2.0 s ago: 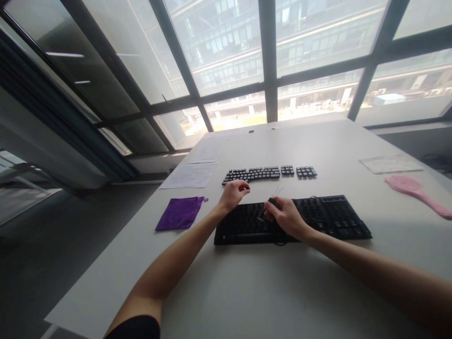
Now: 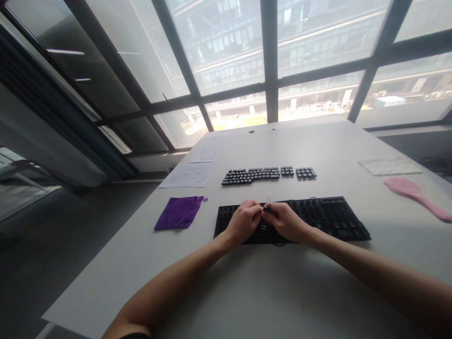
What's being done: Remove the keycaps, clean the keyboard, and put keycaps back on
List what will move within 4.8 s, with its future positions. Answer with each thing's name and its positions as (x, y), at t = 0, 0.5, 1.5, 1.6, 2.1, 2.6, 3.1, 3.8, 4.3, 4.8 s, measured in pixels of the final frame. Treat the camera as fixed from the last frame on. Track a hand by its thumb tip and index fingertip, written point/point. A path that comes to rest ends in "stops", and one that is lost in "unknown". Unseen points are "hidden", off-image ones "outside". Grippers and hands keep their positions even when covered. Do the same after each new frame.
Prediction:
wire keycap puller: (266, 208) (263, 218) (273, 202) (274, 202) (274, 202) (274, 202) (274, 202) (274, 202) (273, 203) (278, 198)
small black keycap: hidden hidden (269, 218) (269, 220) (254, 188) (255, 183) (254, 184) (254, 182) stops
left hand: (261, 214)/(264, 218) (258, 227)/(263, 229) (267, 225)/(272, 221) (268, 225)/(270, 220) (254, 189)/(256, 187) (255, 184)/(257, 185) (253, 184)/(255, 185) (255, 183)/(257, 181) (254, 182)/(256, 180) (262, 196)/(267, 196)
right hand: (263, 213)/(268, 221) (263, 226)/(259, 232) (268, 203)/(273, 214) (269, 203)/(273, 213) (269, 203)/(273, 213) (269, 203)/(273, 214) (269, 203)/(273, 214) (268, 204)/(272, 214) (268, 204)/(273, 214) (272, 201)/(276, 209)

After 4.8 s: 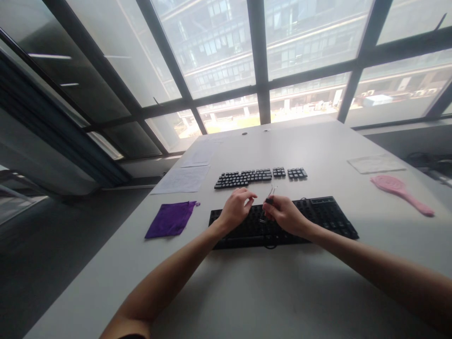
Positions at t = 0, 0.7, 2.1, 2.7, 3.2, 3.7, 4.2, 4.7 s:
wire keycap puller: (268, 201) (260, 215) (272, 204) (269, 214) (272, 203) stops
small black keycap: hidden hidden hidden hidden (265, 220) (251, 195) (252, 187) (249, 183)
left hand: (253, 200)/(258, 199) (254, 216)/(261, 216) (263, 226)/(264, 216) (262, 226)/(264, 220) (264, 222)/(268, 219) (253, 197)/(252, 194) (251, 188)/(253, 188) (250, 184)/(251, 184)
right hand: (262, 205)/(267, 212) (258, 220)/(262, 227) (266, 208)/(270, 217) (264, 216)/(264, 222) (266, 204)/(268, 213) stops

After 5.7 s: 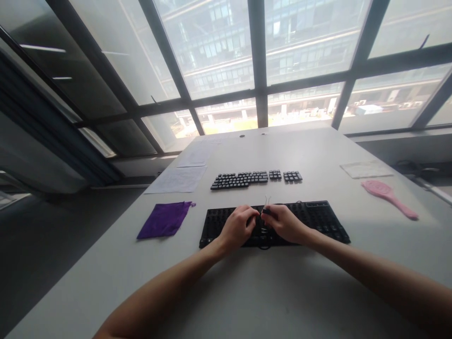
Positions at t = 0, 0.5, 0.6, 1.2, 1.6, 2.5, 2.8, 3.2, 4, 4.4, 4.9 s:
wire keycap puller: (265, 211) (264, 221) (266, 215) (271, 208) (274, 204) (273, 204) (274, 204) (276, 202) (268, 217) (271, 216) (276, 209)
small black keycap: hidden hidden hidden (266, 224) (267, 220) (252, 187) stops
left hand: (254, 218)/(260, 218) (262, 236)/(263, 231) (265, 239)/(264, 232) (268, 232)/(266, 223) (264, 220)/(264, 216) (252, 188)/(253, 188) (252, 186)/(252, 186) (252, 185)/(252, 184) (263, 230)/(267, 231) (273, 237)/(270, 230) (269, 230)/(270, 225)
right hand: (261, 215)/(267, 222) (264, 228)/(263, 233) (264, 224)/(264, 228) (267, 211)/(271, 220) (269, 204)/(272, 214) (268, 205)/(272, 214) (268, 205)/(272, 214) (270, 203)/(273, 213) (267, 224)/(273, 229) (269, 223)/(270, 229) (271, 216)/(270, 220)

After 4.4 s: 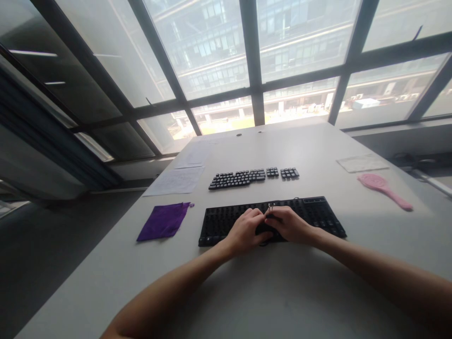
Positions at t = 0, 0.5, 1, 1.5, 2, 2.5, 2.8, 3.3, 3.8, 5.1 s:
wire keycap puller: (268, 213) (273, 207) (273, 202) (277, 198) (276, 198) (276, 199) (276, 198) (300, 177) (298, 186) (293, 191)
small black keycap: hidden (267, 221) (268, 220) (252, 191) (253, 186) (252, 182) (252, 181) (255, 182) stops
left hand: (271, 234)/(268, 227) (267, 227)/(267, 222) (266, 223)/(271, 219) (253, 195)/(253, 191) (253, 187)/(254, 186) (253, 183)/(254, 183) (254, 183)/(254, 182) (279, 216)/(278, 212) (284, 233)/(283, 225) (283, 228)/(283, 228)
right hand: (266, 220)/(268, 226) (268, 213)/(268, 217) (268, 205)/(271, 214) (271, 197)/(274, 208) (271, 198)/(274, 209) (271, 197)/(274, 209) (270, 198)/(274, 210) (295, 173)/(294, 185) (293, 184)/(294, 195) (288, 188)/(291, 199)

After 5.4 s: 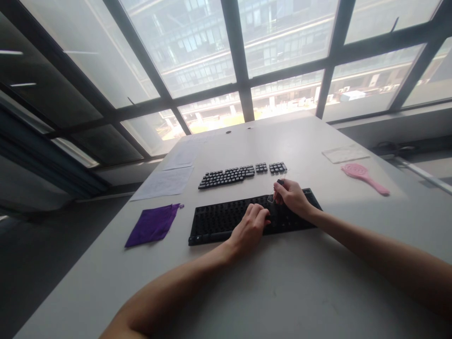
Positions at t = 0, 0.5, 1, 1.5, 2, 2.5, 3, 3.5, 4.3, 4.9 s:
wire keycap puller: (278, 186) (279, 185) (279, 185) (279, 185) (279, 185) (279, 184) (279, 184) (280, 184) (290, 195) (287, 202)
wide black keycap: (269, 218) (263, 210) (256, 203) (260, 211) (254, 207) (251, 179) stops
left hand: (265, 218)/(270, 219) (260, 213)/(266, 211) (256, 206)/(260, 204) (257, 215)/(260, 209) (255, 210)/(259, 205) (250, 181)/(251, 179) (248, 178)/(250, 177) (252, 177)/(251, 174) (280, 213)/(288, 211) (281, 215)/(287, 215)
right hand: (273, 183)/(277, 193) (274, 182)/(277, 193) (274, 183)/(278, 194) (274, 183)/(277, 194) (273, 183)/(277, 194) (273, 183)/(277, 192) (274, 183)/(278, 194) (274, 182)/(279, 192) (287, 201)/(292, 208) (286, 208)/(293, 215)

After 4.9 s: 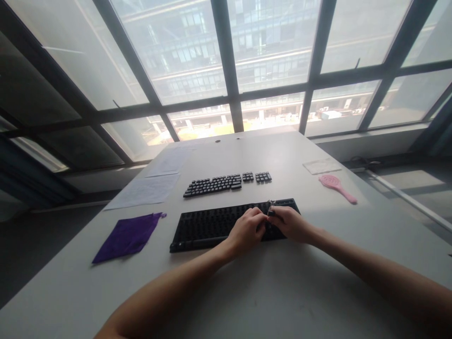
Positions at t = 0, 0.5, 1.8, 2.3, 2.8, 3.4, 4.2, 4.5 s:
wire keycap puller: (270, 211) (275, 211) (280, 205) (282, 205) (281, 205) (282, 202) (288, 197) (291, 195)
small black keycap: hidden hidden (271, 215) (270, 211) (272, 219) (251, 185) stops
left hand: (264, 224)/(270, 224) (273, 235)/(273, 225) (267, 222)/(273, 218) (264, 221)/(274, 215) (268, 222)/(273, 223) (252, 188)/(254, 187) (249, 184)/(250, 183) (266, 203)/(269, 202)
right hand: (269, 217)/(275, 223) (271, 217)/(273, 222) (274, 209)/(273, 215) (275, 208)/(274, 212) (275, 207)/(276, 213) (276, 203)/(278, 213) (283, 196)/(282, 207) (285, 198)/(289, 207)

